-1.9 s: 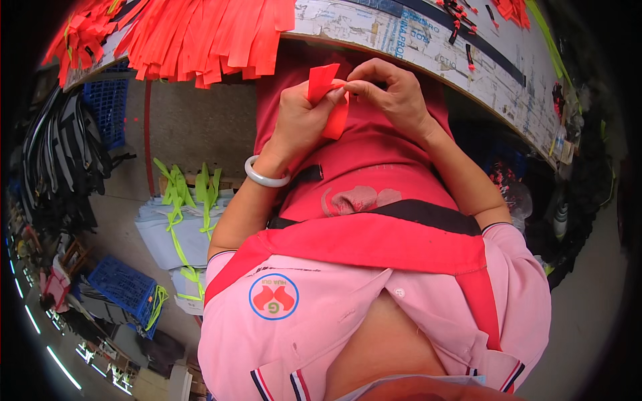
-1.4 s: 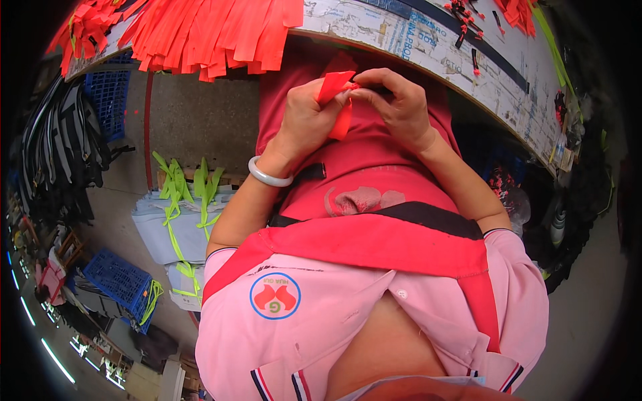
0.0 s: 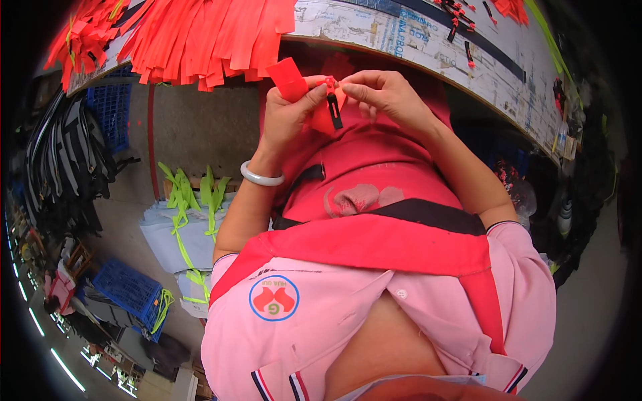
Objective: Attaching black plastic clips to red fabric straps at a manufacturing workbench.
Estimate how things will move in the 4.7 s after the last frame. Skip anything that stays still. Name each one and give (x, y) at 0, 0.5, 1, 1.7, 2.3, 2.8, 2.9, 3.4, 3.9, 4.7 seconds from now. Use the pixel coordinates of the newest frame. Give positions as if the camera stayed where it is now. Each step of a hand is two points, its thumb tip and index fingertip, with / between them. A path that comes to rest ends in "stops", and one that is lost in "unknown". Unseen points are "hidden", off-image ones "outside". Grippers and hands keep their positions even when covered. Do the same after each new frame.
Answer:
black clip with red tip: (334, 108) (329, 112) (333, 116) (333, 113) (352, 106) (338, 108) (335, 108) (321, 110) (309, 112) (308, 112)
pair of red fabric straps: (289, 80) (287, 76) (290, 77) (291, 78) (299, 83) (312, 86) (311, 84) (294, 85) stops
left hand: (323, 84)/(330, 77) (319, 89)/(331, 86) (324, 93)/(332, 89) (323, 89)/(331, 87) (333, 102)/(336, 98) (332, 100)/(337, 89) (334, 100)/(336, 89) (326, 94)/(333, 87) (318, 94)/(329, 89) (318, 99)/(329, 95)
right hand: (347, 86)/(344, 94) (345, 89)/(343, 95) (345, 95)/(346, 100) (342, 88)/(340, 91) (343, 90)/(340, 86) (339, 100)/(339, 88) (339, 99)/(339, 86) (342, 89)/(341, 88) (340, 99)/(341, 101) (339, 103)/(339, 105)

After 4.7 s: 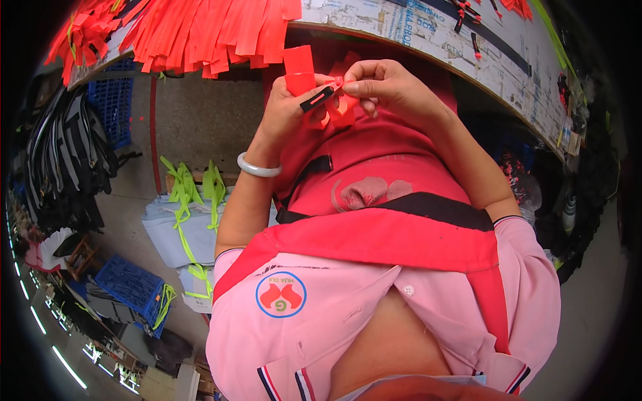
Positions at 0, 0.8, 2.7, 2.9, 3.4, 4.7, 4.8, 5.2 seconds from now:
red fabric strap: (340, 108) (340, 108) (342, 107) (343, 107) (345, 104) (370, 78) (364, 67) (345, 21)
black clip with red tip: (317, 98) (310, 88) (319, 94) (321, 92) (329, 84) (357, 41) (359, 57) (348, 27)
pair of red fabric straps: (299, 70) (299, 68) (316, 77) (318, 72) (321, 61) (324, 37) (321, 33) (291, 73)
left hand: (327, 85)/(338, 82) (329, 90)/(336, 89) (343, 90)/(348, 80) (341, 89)/(346, 78) (344, 86)/(351, 75) (360, 45)/(360, 44) (359, 39)/(360, 39) (296, 48)/(304, 46)
right hand: (349, 89)/(349, 91) (349, 89)/(349, 93) (346, 88)/(346, 77) (346, 87)/(345, 76) (355, 77)/(354, 70) (371, 49)/(370, 52) (362, 68)/(356, 63) (351, 3)/outside

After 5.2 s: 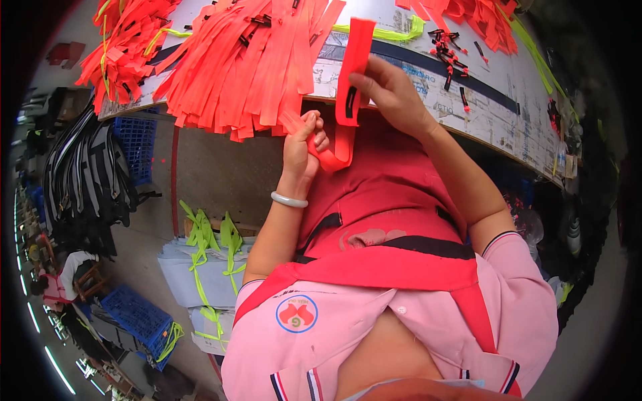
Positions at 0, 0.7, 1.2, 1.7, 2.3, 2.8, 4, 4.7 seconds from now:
red fabric strap: (350, 90) (308, 54) stops
black clip with red tip: (351, 101) (314, 36) stops
pair of red fabric straps: (306, 138) (330, 147) (348, 133) (404, 218) (390, 172) (387, 104) (348, 119) (346, 124)
left hand: (310, 116)/(317, 114) (344, 138)/(342, 138) (363, 143)/(364, 152) (102, 394)/outside (74, 287)/(166, 334) (238, 10)/(201, 94) (334, 62)/(345, 58) (334, 61)/(346, 57)
right hand: (353, 80)/(345, 73) (326, 133)/(323, 126) (354, 121)/(357, 118) (389, 82)/(389, 81) (449, 14)/(450, 8) outside outside (444, 6)/(432, 0)

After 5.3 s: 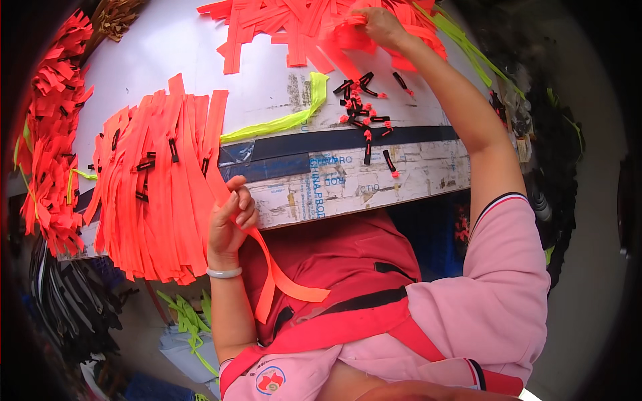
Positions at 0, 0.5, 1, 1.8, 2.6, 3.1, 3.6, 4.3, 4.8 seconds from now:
pair of red fabric straps: (271, 265) (272, 266) (272, 264) (273, 263) (245, 284) (218, 288) hidden hidden hidden
bundle of red fabric straps: (349, 32) (352, 34) (332, 39) (334, 23) (343, 292) (289, 259) (271, 263) (273, 269) (281, 280)
left hand: (233, 193)/(244, 178) (234, 192)/(245, 176) (233, 194)/(244, 177) (234, 191)/(246, 175) (203, 246)/(219, 225) (180, 268)/(174, 242) (268, 249)/(260, 222) (274, 245)/(266, 229) (277, 243)/(278, 241)
right hand: (357, 26)/(352, 14) (356, 23)/(344, 13) (343, 34)/(326, 25) (331, 13)/(327, 10) (332, 301)/(289, 243) (251, 249)/(255, 241) (255, 230)/(247, 213) (252, 244)/(257, 234) (244, 276)/(214, 248)

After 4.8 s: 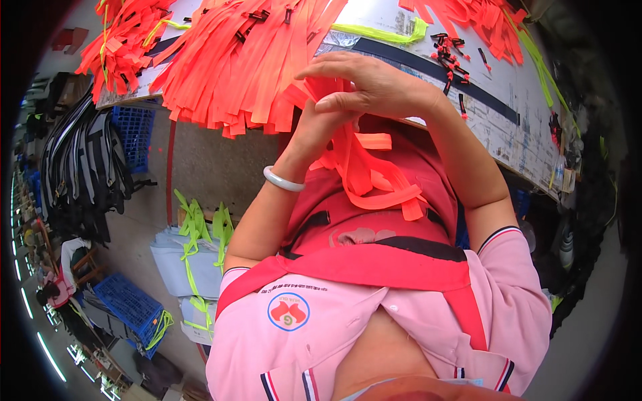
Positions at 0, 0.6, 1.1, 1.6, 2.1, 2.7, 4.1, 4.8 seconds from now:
bundle of red fabric straps: (346, 140) (334, 136) (334, 138) (240, 132) (316, 148) (333, 158) (341, 151) (343, 150)
handful of black clips: (449, 57) (449, 57) (449, 57) (449, 57) (449, 57) (449, 57) (450, 56) (437, 41)
left hand: (355, 108)/(355, 109) (346, 93)/(348, 90) (348, 98)/(348, 95) (181, 93)/(199, 82) (345, 153)/(342, 147) (350, 153)/(351, 146) (367, 156)/(367, 159) (369, 155)/(368, 160)
right hand: (321, 106)/(303, 75) (333, 83)/(314, 56) (343, 83)/(334, 68) (439, 85)/(436, 75) (353, 142)/(351, 139) (352, 149)/(356, 160) (457, 52)/(467, 52) (425, 55)/(433, 54)

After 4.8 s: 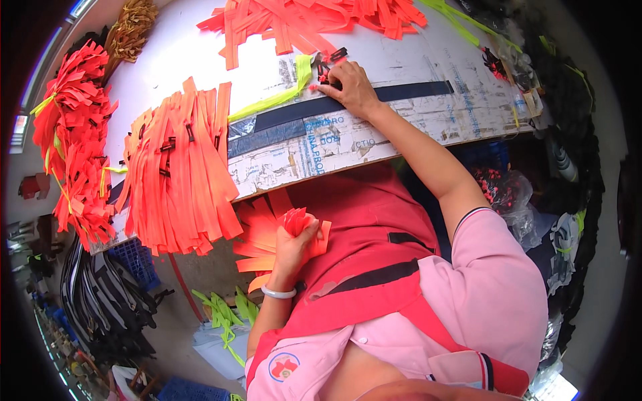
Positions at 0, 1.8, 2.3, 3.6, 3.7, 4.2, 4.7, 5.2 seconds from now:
bundle of red fabric straps: (291, 229) (273, 212) (273, 218) (272, 226) (269, 226) stops
handful of black clips: (327, 68) (334, 162) (322, 195) (345, 243) (344, 240) (324, 230) (329, 214) (325, 228)
black clip with red tip: hidden (284, 194) (285, 200) (285, 207) (282, 207) (283, 214) (284, 187) (296, 231)
left hand: (315, 220)/(316, 225) (289, 200)/(290, 198) (286, 205)/(287, 204) (288, 213)/(287, 212) (285, 213)/(285, 212) (286, 217)/(287, 214) (281, 211)/(281, 196) (281, 212)/(282, 206)
right hand: (325, 88)/(333, 81) (310, 134)/(321, 155) (305, 173)/(308, 186) (318, 233)/(324, 235) (316, 231)/(318, 232) (298, 216)/(293, 214) (300, 188)/(296, 191) (303, 214)/(300, 213)

